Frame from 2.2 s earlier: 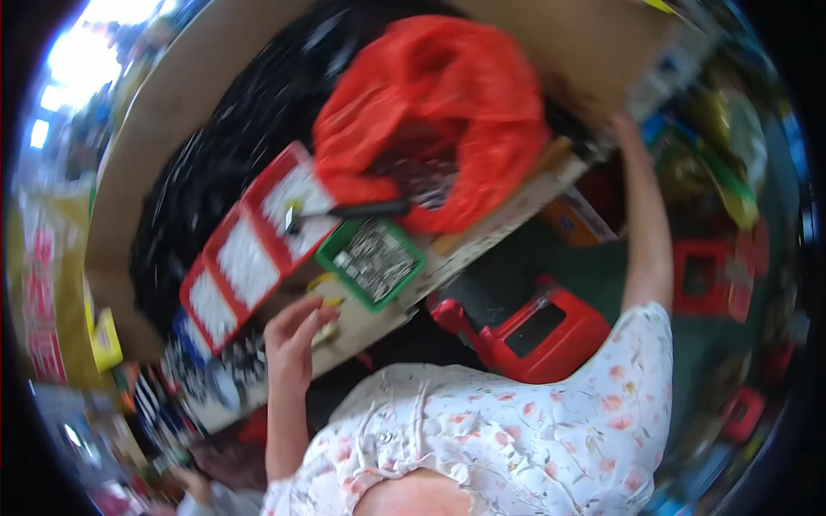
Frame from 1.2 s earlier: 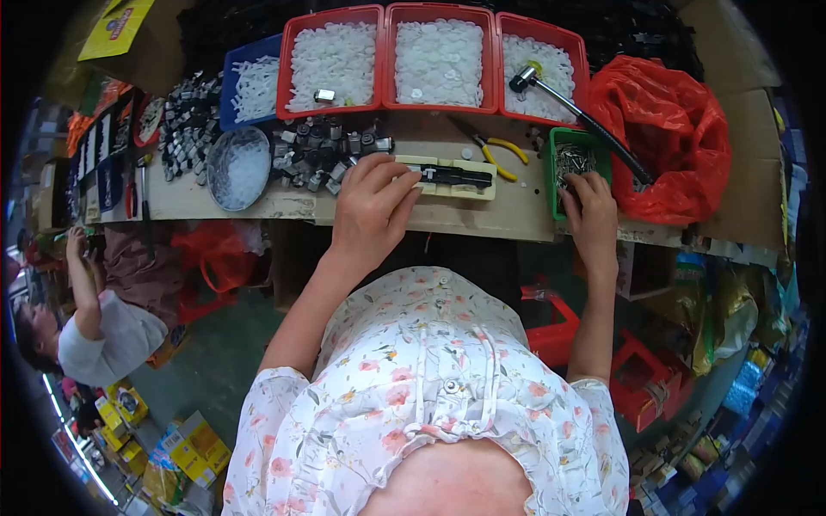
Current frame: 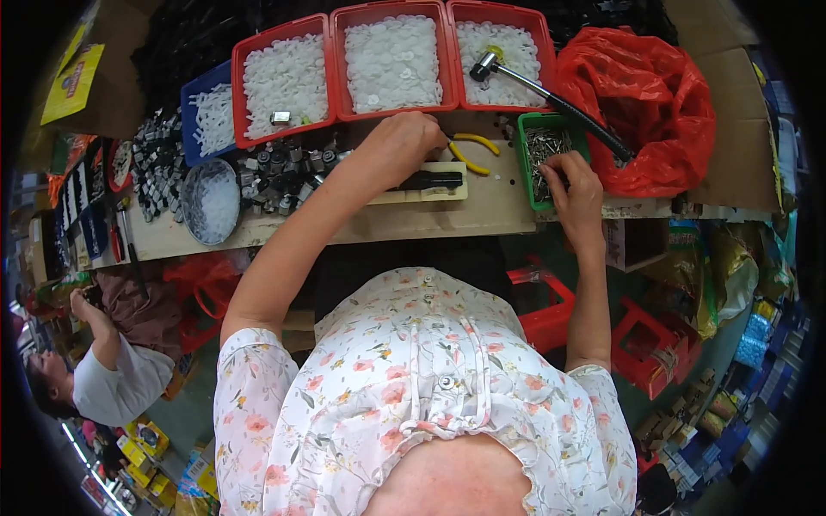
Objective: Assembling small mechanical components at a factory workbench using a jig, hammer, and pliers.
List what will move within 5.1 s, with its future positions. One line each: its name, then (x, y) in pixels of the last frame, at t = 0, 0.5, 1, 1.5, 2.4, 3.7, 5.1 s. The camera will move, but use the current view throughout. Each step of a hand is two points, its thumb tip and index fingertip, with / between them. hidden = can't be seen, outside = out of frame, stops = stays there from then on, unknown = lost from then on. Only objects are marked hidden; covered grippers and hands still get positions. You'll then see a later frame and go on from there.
small metal pin: hidden (531, 160) (458, 163) (449, 165) (443, 170) (408, 177) hidden
small white plastic wheel: (442, 147) (448, 141) (453, 161) (446, 163) (445, 173) (406, 178) (397, 182)
left hand: (422, 151)/(428, 148) (439, 146)/(436, 142) (448, 157)/(450, 161) (441, 156)/(445, 163) (435, 178)/(442, 178) (398, 213)/(404, 193) (484, 85)/(483, 83)
right hand: (547, 166)/(554, 163) (534, 157)/(533, 157) (461, 156)/(468, 157) (456, 162)/(463, 159) (445, 157)/(449, 154) (423, 183)/(423, 174) (554, 160)/(558, 156)

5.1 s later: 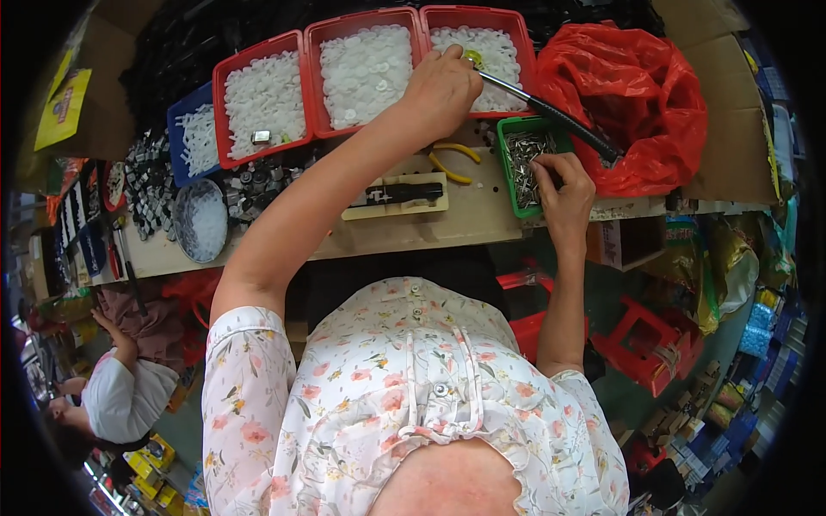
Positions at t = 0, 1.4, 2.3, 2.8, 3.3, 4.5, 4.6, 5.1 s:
small metal pin: hidden (442, 164) (423, 183) (420, 193) (413, 191) (398, 193) stops
small white plastic gear: hidden (437, 158) (417, 177) (416, 191) (407, 190) (394, 194) (395, 194) (389, 196)
left hand: (463, 91)/(461, 89) (426, 159)/(429, 157) (404, 170)/(416, 167) (420, 206)/(421, 178) (410, 203)/(411, 177) (396, 223)/(398, 201) stops
right hand: (538, 164)/(542, 159) (451, 166)/(452, 160) (433, 185)/(432, 175) (433, 197)/(430, 189) (421, 200)/(418, 186) (413, 194)/(409, 184) (414, 194)/(409, 182) (413, 201)/(403, 183)

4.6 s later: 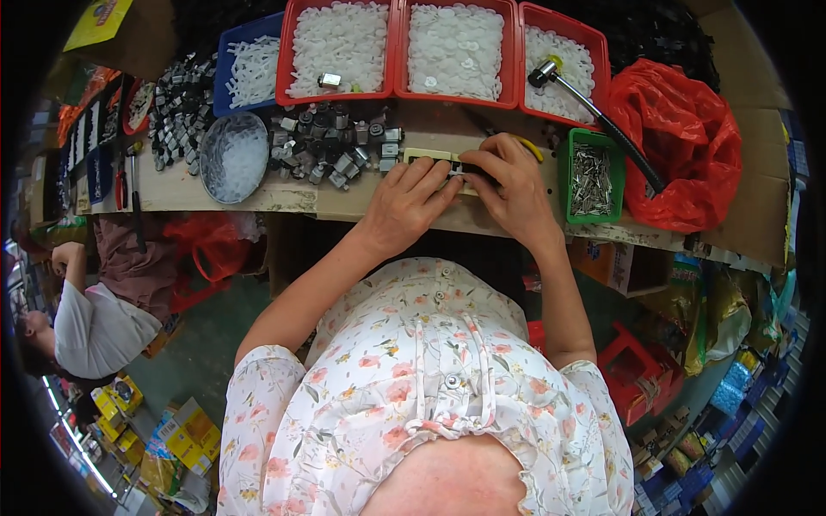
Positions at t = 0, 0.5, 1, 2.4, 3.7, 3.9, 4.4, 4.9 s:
white plastic lever: hidden hidden hidden hidden (239, 137) (234, 149) (347, 133) (440, 138)
flat gray metal piece: hidden hidden hidden (687, 171) (688, 186) (683, 177) (499, 161) (473, 151)
left hand: (445, 202)/(456, 180) (441, 201)/(452, 179) (440, 206)/(449, 180) (248, 64)/(250, 51) (256, 120)/(250, 117) (250, 126)/(244, 121) (327, 132)/(327, 118) (424, 145)/(421, 124)
right hand: (473, 176)/(471, 163) (469, 183)/(465, 162) (643, 148)/(641, 138) (692, 179)/(692, 159) (683, 187)/(687, 177) (682, 178)/(687, 162) (507, 165)/(513, 143) (482, 170)/(491, 156)

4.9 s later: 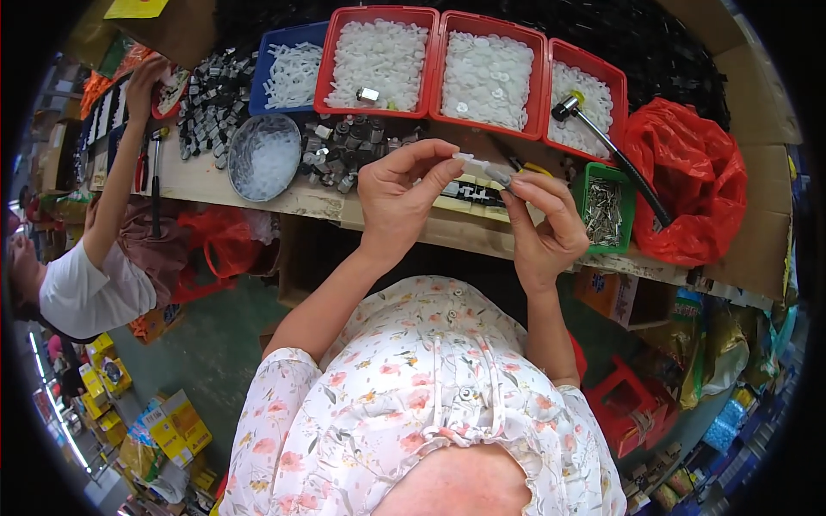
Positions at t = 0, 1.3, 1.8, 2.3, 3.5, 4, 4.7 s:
white plastic lever: (470, 160) (491, 184) (493, 193) (493, 192) (498, 199) (496, 196) (478, 192)
flat gray metal piece: (499, 175) (510, 189) (516, 199) (510, 201) stops
left hand: (454, 165)/(452, 145) (460, 191)/(482, 168) (477, 191)/(481, 181) (483, 193)/(485, 184) (483, 206)/(492, 197) (484, 205)/(490, 193) (462, 192)/(465, 176)
right hand: (504, 194)/(516, 182) (523, 191)/(524, 184) (519, 204)/(526, 187) (516, 223)/(519, 197) (516, 218)/(517, 196) (596, 72)/(596, 61) (604, 41)/(600, 26)

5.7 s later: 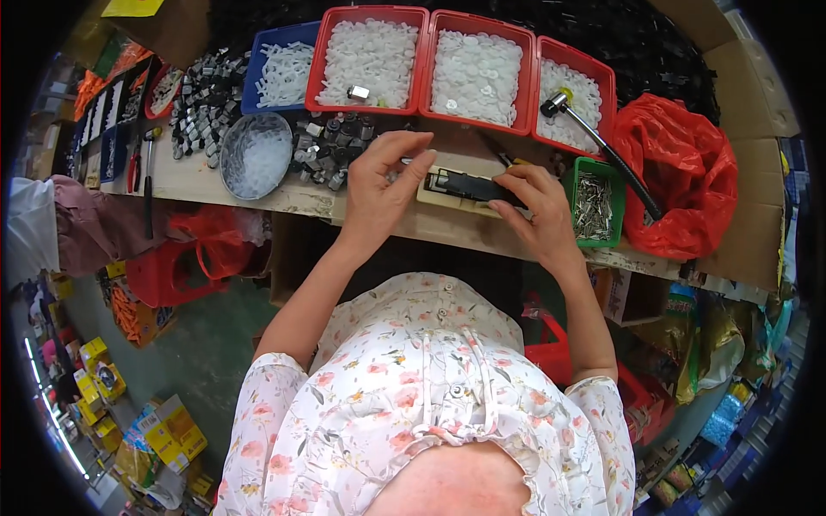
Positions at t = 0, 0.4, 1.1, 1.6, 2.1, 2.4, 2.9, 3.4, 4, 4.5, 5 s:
small hammer with black grip: (609, 151) (609, 151) (609, 151) (604, 144) (569, 223) (549, 238) (563, 229) (508, 207) (529, 217) (542, 238) (609, 215)
left hand: (431, 157)/(431, 137) (429, 167)/(430, 150) (459, 201)/(462, 183) (463, 215)/(476, 186) (467, 212)/(476, 186) (469, 210)/(477, 185) (472, 234)/(483, 201) (471, 238)/(479, 211) (454, 246)/(466, 224) (452, 223)/(464, 205) (456, 214)/(469, 196)
right hand: (497, 205)/(503, 178) (485, 204)/(491, 180) (483, 205)/(488, 181) (589, 134)/(593, 121) (567, 212)/(569, 187) (549, 228)/(553, 201) (534, 208)/(534, 177) (493, 203)/(486, 172) (507, 206)/(508, 177) (530, 225)/(535, 202) (594, 202)/(600, 179)

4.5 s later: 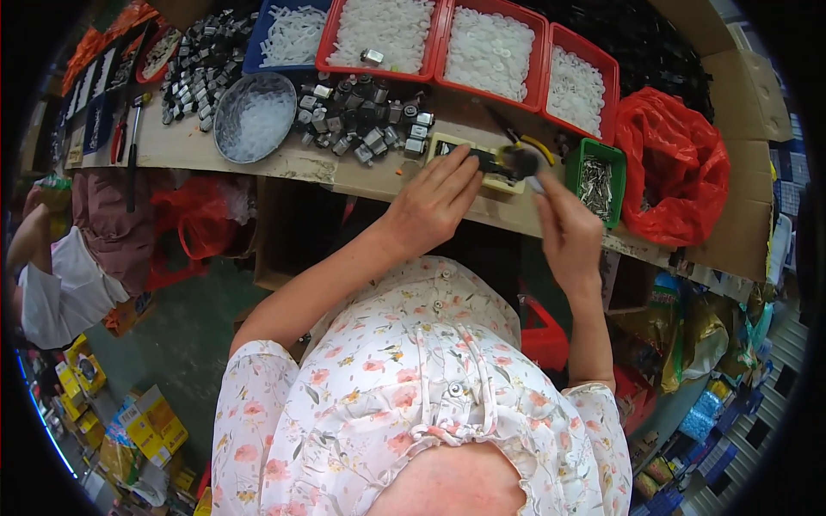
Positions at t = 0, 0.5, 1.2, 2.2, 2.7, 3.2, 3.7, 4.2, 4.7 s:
small hammer with black grip: (551, 213) (617, 194) (586, 208) (613, 138) stops
yellow-handled pliers: (521, 141) (521, 141) (521, 141) (526, 144) (554, 174) (513, 199) (514, 228) (515, 210) (498, 216)
black plastic housing base: (484, 161) (484, 161) (484, 161) (463, 144) (464, 150) (452, 179) (442, 236) (444, 197) (431, 200)
black plastic housing cover: (484, 159) (484, 162) (483, 161) (466, 144) (465, 147) (453, 177) (439, 234) (444, 194) (431, 198)
left hand: (459, 195)/(474, 177) (463, 187)/(478, 169) (463, 189)/(478, 171) (482, 151)/(476, 118) (483, 154)/(471, 145) (477, 183)/(477, 170) (467, 212)/(473, 242) (468, 214)/(472, 202) (451, 221)/(451, 196)
right hand: (539, 201)/(544, 178) (603, 181)/(609, 160) (576, 187)/(581, 170) (538, 171)/(540, 155) (557, 202)/(553, 185) (524, 221)/(521, 208) (524, 240)/(525, 230) (529, 237)/(522, 208) (511, 237)/(505, 213)

